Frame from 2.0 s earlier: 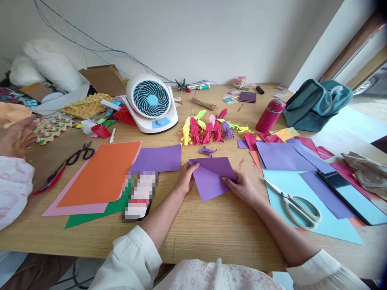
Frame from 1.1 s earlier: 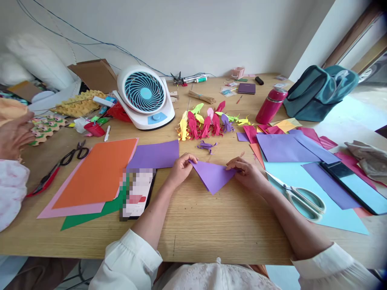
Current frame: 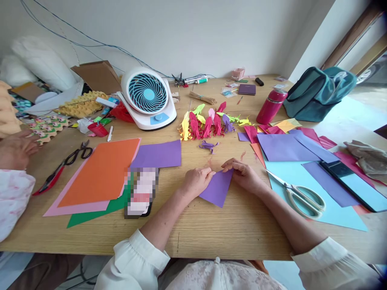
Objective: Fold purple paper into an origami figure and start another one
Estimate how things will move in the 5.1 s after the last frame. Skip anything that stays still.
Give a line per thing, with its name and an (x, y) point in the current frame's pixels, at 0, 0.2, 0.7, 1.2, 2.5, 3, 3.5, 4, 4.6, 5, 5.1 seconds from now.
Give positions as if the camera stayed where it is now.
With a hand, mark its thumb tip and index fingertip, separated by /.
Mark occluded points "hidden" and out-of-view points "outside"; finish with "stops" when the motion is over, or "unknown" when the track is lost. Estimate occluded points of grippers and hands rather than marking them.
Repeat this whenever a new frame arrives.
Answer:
folded purple paper: (218, 186) (216, 187) (215, 189) (214, 189) (213, 192) (212, 191) (224, 188) (228, 188) (226, 186) (221, 189) (219, 189)
left hand: (214, 173)/(209, 179) (213, 173)/(208, 179) (222, 196)/(224, 181) (220, 205)/(225, 191) (221, 183)/(215, 185) (220, 186)/(217, 188) (224, 185)/(223, 186) (229, 183)/(227, 187) (227, 183)/(227, 186) (223, 185)/(223, 188) (222, 185)/(222, 189)
right hand: (235, 174)/(223, 173) (233, 175)/(223, 173) (232, 179)/(224, 179) (236, 189)/(230, 191) (234, 183)/(235, 186) (234, 180)/(235, 182) (238, 179)/(238, 173) (240, 176)/(236, 172) (243, 172)/(239, 169) (243, 176)/(239, 177) (242, 177)/(239, 178)

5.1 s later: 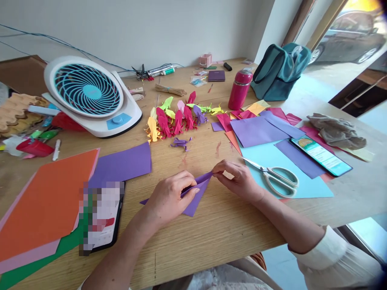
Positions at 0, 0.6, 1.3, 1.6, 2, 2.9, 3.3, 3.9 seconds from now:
folded purple paper: (193, 193) (190, 193) (198, 192) (200, 193) (202, 194) (202, 195) (202, 185) (199, 184)
left hand: (196, 188)/(197, 192) (194, 187)/(194, 192) (198, 188)/(200, 191) (201, 187)/(200, 194) (200, 187)/(199, 196) (200, 188)/(200, 196) (194, 181)/(194, 187) (192, 179)/(188, 184)
right hand: (217, 173)/(213, 176) (217, 176)/(215, 180) (213, 176)/(210, 174) (213, 174)/(210, 175) (212, 175)/(212, 177) (213, 173)/(214, 179) (219, 165)/(220, 174) (220, 165)/(220, 173)

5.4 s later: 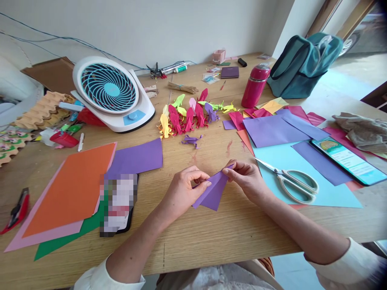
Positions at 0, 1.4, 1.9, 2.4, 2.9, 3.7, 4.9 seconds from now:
folded purple paper: (213, 188) (209, 202) (212, 196) (212, 185) (215, 179) (213, 179) (210, 184)
left hand: (209, 182)/(212, 185) (213, 184)/(211, 191) (210, 189)/(209, 193) (206, 183)/(206, 185) (204, 177)/(197, 181) (200, 175)/(195, 174) (197, 181)/(198, 186)
right hand: (222, 171)/(227, 176) (215, 182)/(218, 186) (217, 177)/(223, 183) (219, 175)/(221, 177) (225, 169)/(225, 169) (225, 170)/(226, 172) (228, 164)/(233, 172)

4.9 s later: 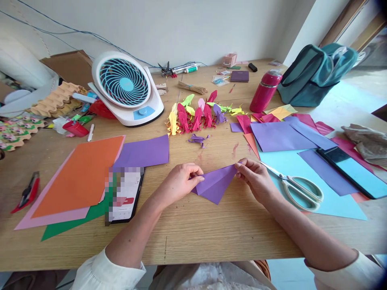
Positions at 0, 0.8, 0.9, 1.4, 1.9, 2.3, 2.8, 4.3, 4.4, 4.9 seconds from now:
folded purple paper: (215, 183) (206, 191) (206, 190) (204, 186) (202, 187) (202, 187) (202, 187) (203, 190) stops
left hand: (203, 178)/(203, 183) (197, 181)/(201, 181) (197, 181)/(202, 181) (208, 197)/(217, 188) (228, 225)/(223, 189) (229, 225)/(222, 189) (230, 225)/(223, 190) (206, 227)/(201, 189) (204, 225)/(199, 188) (199, 189)/(193, 177)
right hand: (234, 164)/(239, 173) (234, 191)/(220, 183) (234, 190)/(219, 182) (231, 190)/(218, 181) (231, 192)/(217, 182) stops

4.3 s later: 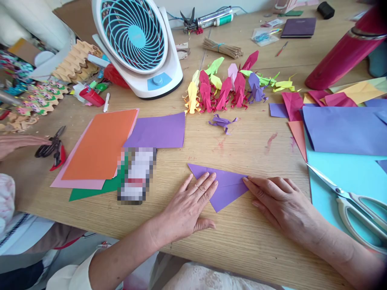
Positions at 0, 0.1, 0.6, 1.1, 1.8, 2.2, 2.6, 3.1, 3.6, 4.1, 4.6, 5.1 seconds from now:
folded purple paper: (220, 186) (219, 186) (222, 187) (227, 189) (229, 197) (230, 197) (234, 169) (242, 184) (240, 186) (243, 187) (247, 188) (248, 188)
left hand: (219, 228)/(217, 184) (215, 226)/(214, 183) (215, 183)/(209, 169) (219, 185)/(215, 182) (220, 187)/(210, 186) (226, 183)/(221, 175) (237, 172)/(232, 171) (243, 179)/(238, 178) (241, 169)/(227, 183) (242, 176)/(235, 182) (244, 181)/(236, 184) (243, 189)/(235, 186)
right hand: (255, 198)/(243, 182) (255, 198)/(243, 182) (255, 198)/(242, 180) (255, 192)/(249, 177) (245, 199)/(264, 207) (245, 202)/(263, 210) (246, 186)/(250, 195) (252, 178)/(252, 169) (249, 177)/(251, 181) (252, 173)/(257, 176) (255, 174)/(253, 174) (259, 171)/(255, 177)

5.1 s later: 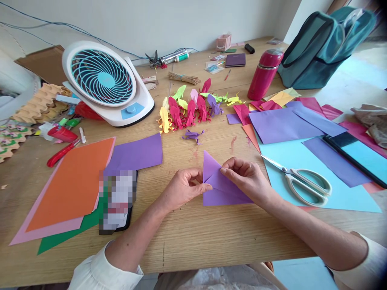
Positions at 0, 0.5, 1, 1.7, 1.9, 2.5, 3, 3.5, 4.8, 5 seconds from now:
left hand: (214, 186)/(210, 186) (215, 185)/(211, 186) (212, 177)/(204, 183) (212, 204)/(220, 195) (218, 221)/(225, 204) (224, 250)/(235, 219) (226, 252)/(236, 213) (227, 259)/(236, 212) (211, 176)/(212, 173) (208, 174)/(212, 173)
right hand: (221, 168)/(223, 174) (221, 168)/(223, 174) (219, 168)/(222, 172) (223, 169)/(226, 172) (224, 169)/(226, 167) (223, 169)/(224, 166) (224, 169)/(224, 167) (224, 169)/(224, 166) (221, 171)/(215, 174) (221, 179)/(216, 180)

